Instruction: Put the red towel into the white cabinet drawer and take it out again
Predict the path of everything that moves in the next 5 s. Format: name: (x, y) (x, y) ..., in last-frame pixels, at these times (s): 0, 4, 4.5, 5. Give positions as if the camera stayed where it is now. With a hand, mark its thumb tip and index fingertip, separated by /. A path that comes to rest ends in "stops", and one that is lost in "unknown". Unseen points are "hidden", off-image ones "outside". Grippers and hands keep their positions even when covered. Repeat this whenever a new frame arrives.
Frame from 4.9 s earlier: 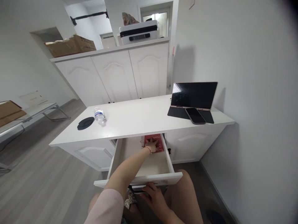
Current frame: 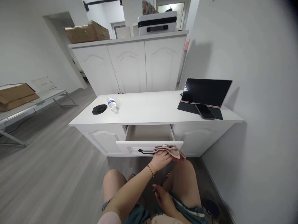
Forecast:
red towel: (170, 152) (139, 187) (149, 200) (139, 170)
left hand: (170, 159)/(172, 157) (144, 195)/(143, 190) (144, 199)/(138, 181) (140, 165)/(141, 166)
right hand: (158, 195)/(151, 186) (145, 201)/(144, 191) (156, 200)/(151, 198) (154, 163)/(152, 157)

